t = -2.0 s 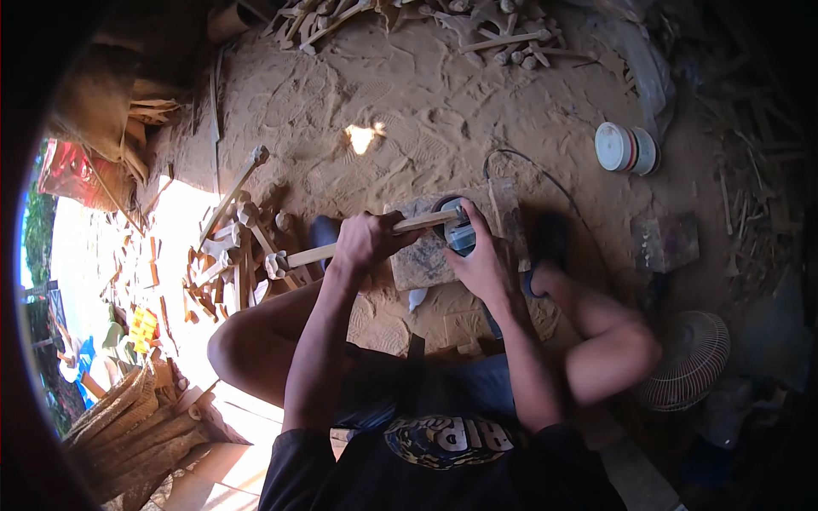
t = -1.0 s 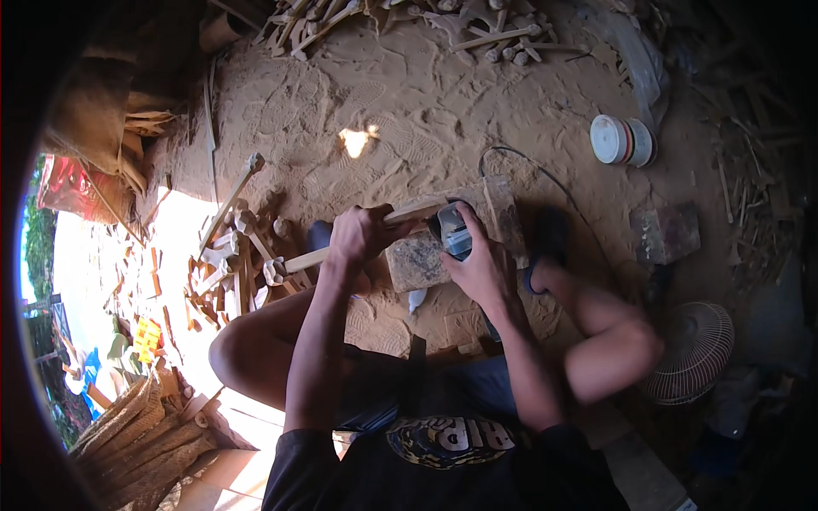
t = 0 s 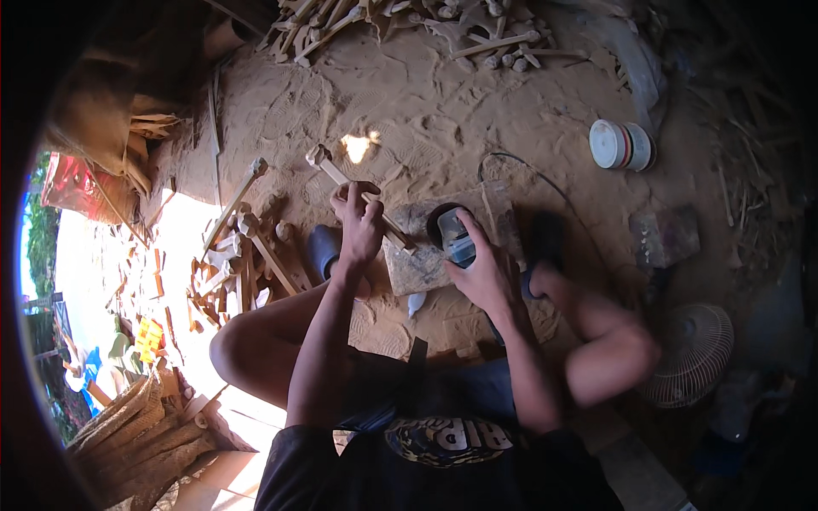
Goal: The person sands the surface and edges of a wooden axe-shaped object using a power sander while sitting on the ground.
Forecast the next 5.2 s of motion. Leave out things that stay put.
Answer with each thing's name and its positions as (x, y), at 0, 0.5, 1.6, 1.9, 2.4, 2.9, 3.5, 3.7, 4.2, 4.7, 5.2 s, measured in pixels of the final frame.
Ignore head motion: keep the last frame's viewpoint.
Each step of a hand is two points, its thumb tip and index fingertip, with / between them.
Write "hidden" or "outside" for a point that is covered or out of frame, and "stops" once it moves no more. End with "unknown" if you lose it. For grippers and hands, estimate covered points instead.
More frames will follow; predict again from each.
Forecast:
wooden axe: (368, 201) (370, 200) (362, 190) (360, 188) (371, 182) (405, 206) (410, 205) (410, 204) (424, 207) (423, 213) (413, 212)
handheld power disc sander: (460, 245) (441, 257) (437, 258) (439, 260) (425, 244) (465, 236) (430, 243) (426, 242) (423, 243) (496, 214) (503, 218)
left hand: (375, 206)/(373, 190) (372, 218)/(371, 193) (382, 227)/(381, 201) (379, 224)/(379, 206) (387, 228)/(387, 194) (371, 226)/(374, 212) (394, 214)/(405, 201) (392, 213)/(405, 199) (392, 211)/(404, 200) (388, 214)/(401, 201) (346, 171)/(360, 192)
right hand: (449, 263)/(464, 210) (434, 276)/(442, 224) (430, 276)/(432, 221) (435, 282)/(438, 229) (420, 264)/(421, 211) (455, 259)/(461, 207) (423, 265)/(438, 212) (420, 263)/(433, 212) (420, 263)/(434, 211) (480, 225)/(508, 184) (488, 231)/(516, 182)

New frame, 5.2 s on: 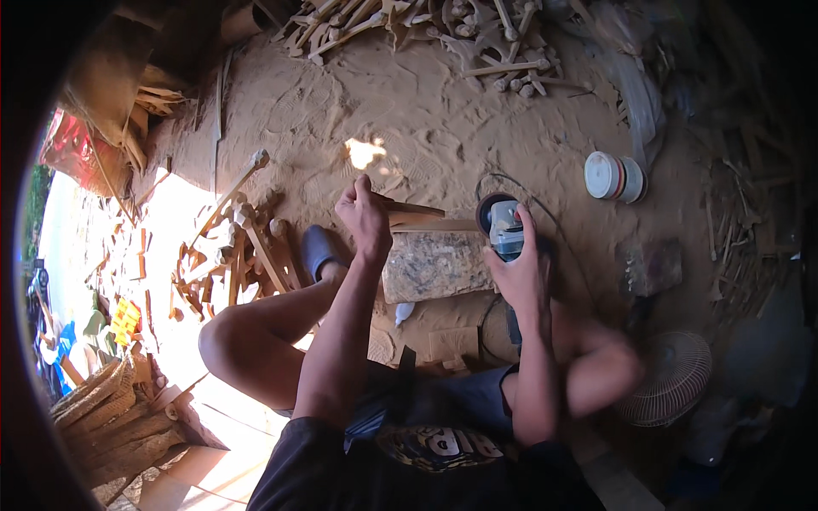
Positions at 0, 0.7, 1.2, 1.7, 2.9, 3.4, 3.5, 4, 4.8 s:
wooden axe: (422, 222) (370, 239) (366, 240) (369, 242) (374, 243) (371, 256) (382, 261) (345, 244) (333, 233)
handheld power disc sander: (507, 238) (415, 269) (405, 256) (408, 259) (430, 295) (538, 263) (549, 261) (541, 260) (446, 269)
left hand: (362, 173)/(373, 196) (351, 194)/(352, 215) (355, 195)/(356, 218) (357, 194)/(358, 217) (356, 198)/(358, 218) (324, 175)/(336, 189) (314, 204)/(319, 210) (380, 238)/(375, 236) (351, 220)/(354, 238)
right hand: (492, 248)/(524, 206) (415, 288)/(414, 241) (411, 272)/(400, 226) (410, 277)/(401, 229) (438, 318)/(424, 274) (515, 278)/(549, 234) (520, 272)/(559, 230) (527, 275)/(568, 238) (433, 287)/(458, 245)

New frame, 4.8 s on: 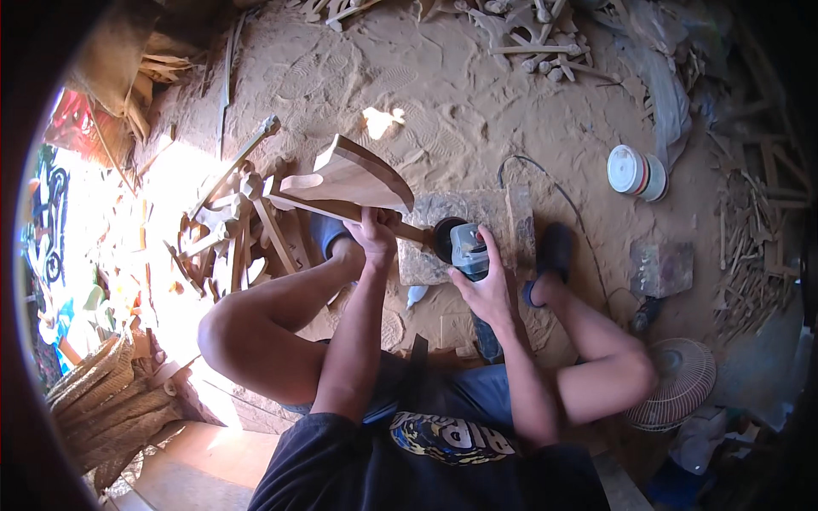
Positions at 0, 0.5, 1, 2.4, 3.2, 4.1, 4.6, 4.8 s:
wooden axe: (348, 210) (351, 208) (355, 209) (369, 210) (341, 201) (318, 202) (323, 202) (328, 204)
handheld power disc sander: (469, 254) (464, 250) (465, 249) (465, 255) (463, 258) (452, 256) (468, 249) (465, 248)
left hand: (369, 196)/(371, 215) (378, 195)/(380, 212) (381, 197)/(381, 206) (393, 199)/(396, 212) (369, 191)/(374, 214) (339, 192)/(344, 206) (351, 192)/(356, 210) (359, 191)/(361, 209)
right hand: (454, 273)/(482, 229) (451, 270)/(475, 224) (454, 268)/(481, 222) (451, 272)/(482, 225) (450, 277)/(477, 230) (442, 277)/(466, 229) (454, 268)/(481, 225) (452, 268)/(478, 226)

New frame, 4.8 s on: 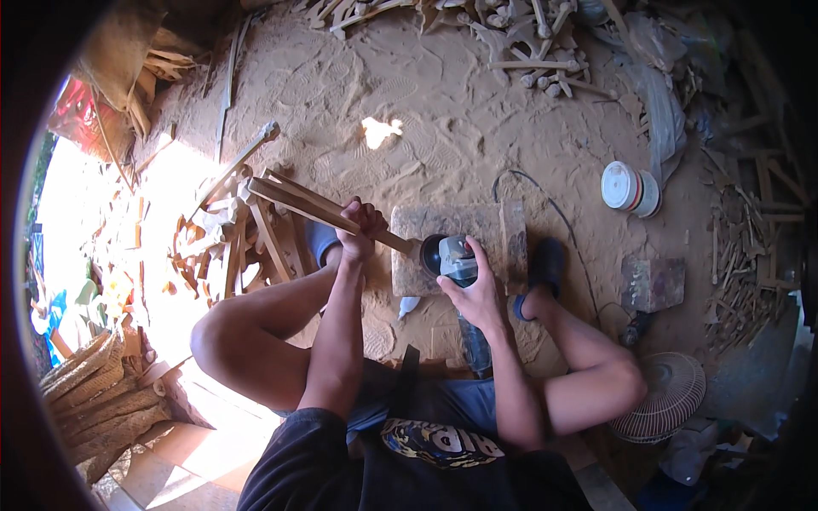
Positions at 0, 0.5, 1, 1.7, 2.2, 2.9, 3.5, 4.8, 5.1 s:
wooden axe: (325, 213) (335, 202) (352, 197) (368, 187) (380, 190) (394, 204) (373, 182) stops
handheld power disc sander: (458, 262) (466, 261) (464, 266) (466, 270) (460, 270) (468, 263) (477, 263) (475, 260) (471, 259)
left hand: (355, 202)/(356, 220) (361, 197)/(364, 217) (383, 187)/(390, 206) (403, 186)/(401, 198) (415, 190)/(414, 205) (425, 202)/(424, 224) (415, 194)/(410, 204) (415, 196)/(393, 195) (413, 195)/(403, 196)
right hand: (444, 281)/(471, 240) (451, 279)/(480, 239) (448, 285)/(480, 240) (451, 289)/(484, 245) (448, 288)/(477, 243) (455, 283)/(485, 241) (460, 281)/(494, 239) (457, 276)/(490, 239) (454, 275)/(485, 238)

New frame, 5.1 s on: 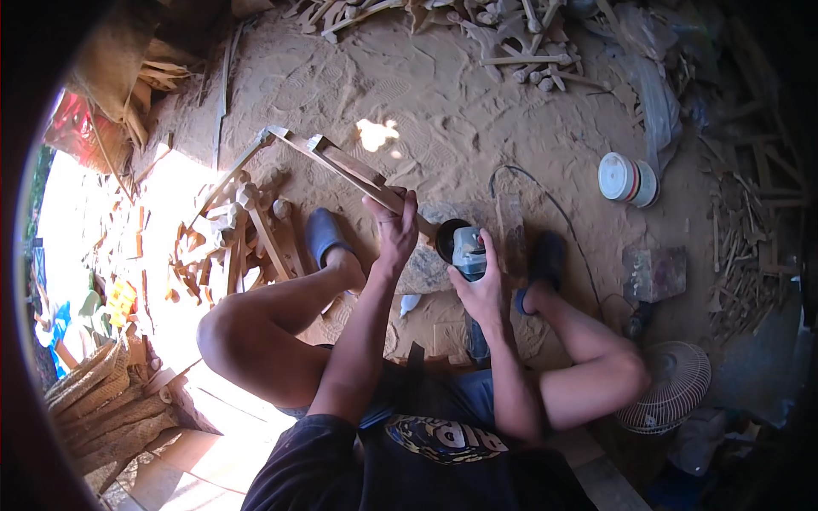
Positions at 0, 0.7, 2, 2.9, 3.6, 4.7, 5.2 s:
wooden axe: (366, 184) (353, 184) (329, 216) (334, 199) (340, 195) (320, 207) (322, 205)
left hand: (410, 193)/(400, 194) (381, 179)/(372, 183) (343, 198)/(327, 198) (356, 183)/(335, 189) (364, 182)/(341, 188) (332, 192)/(296, 197) (330, 192)/(292, 200)

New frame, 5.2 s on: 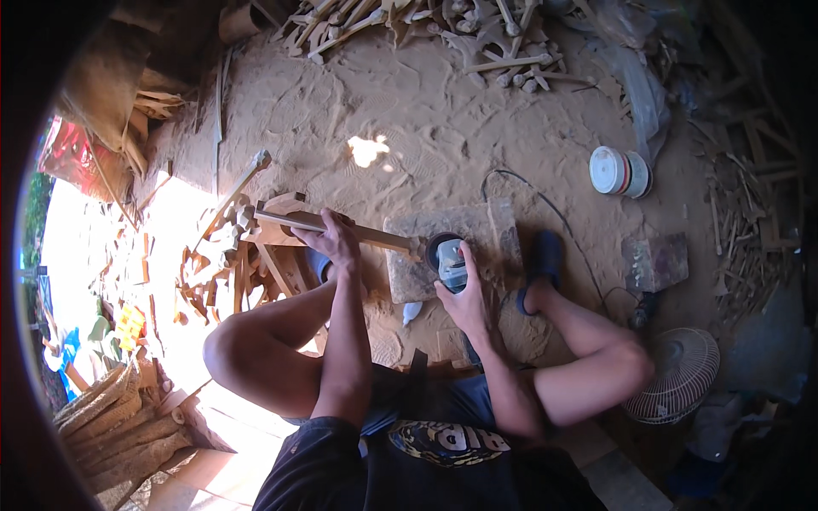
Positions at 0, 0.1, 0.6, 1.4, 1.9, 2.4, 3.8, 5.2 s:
wooden axe: (316, 224) (306, 227) (322, 235) (318, 236) (334, 237) (333, 239) (342, 225) (356, 197)
handheld power disc sander: (451, 266) (441, 266) (460, 268) (451, 270) (468, 267) (443, 264) (437, 278) (480, 267)
left hand: (322, 211)/(287, 221) (318, 213)/(282, 224) (315, 218)/(303, 216) (318, 222)/(310, 222) (316, 217)/(319, 222) (317, 221)/(322, 225) (326, 205)/(327, 210) (339, 169)/(337, 183)
right hand: (438, 286)/(463, 244) (433, 288)/(458, 243) (446, 285)/(476, 244) (440, 288)/(467, 247) (452, 282)/(482, 244) (432, 283)/(455, 239) (427, 296)/(452, 253) (459, 286)/(501, 240)

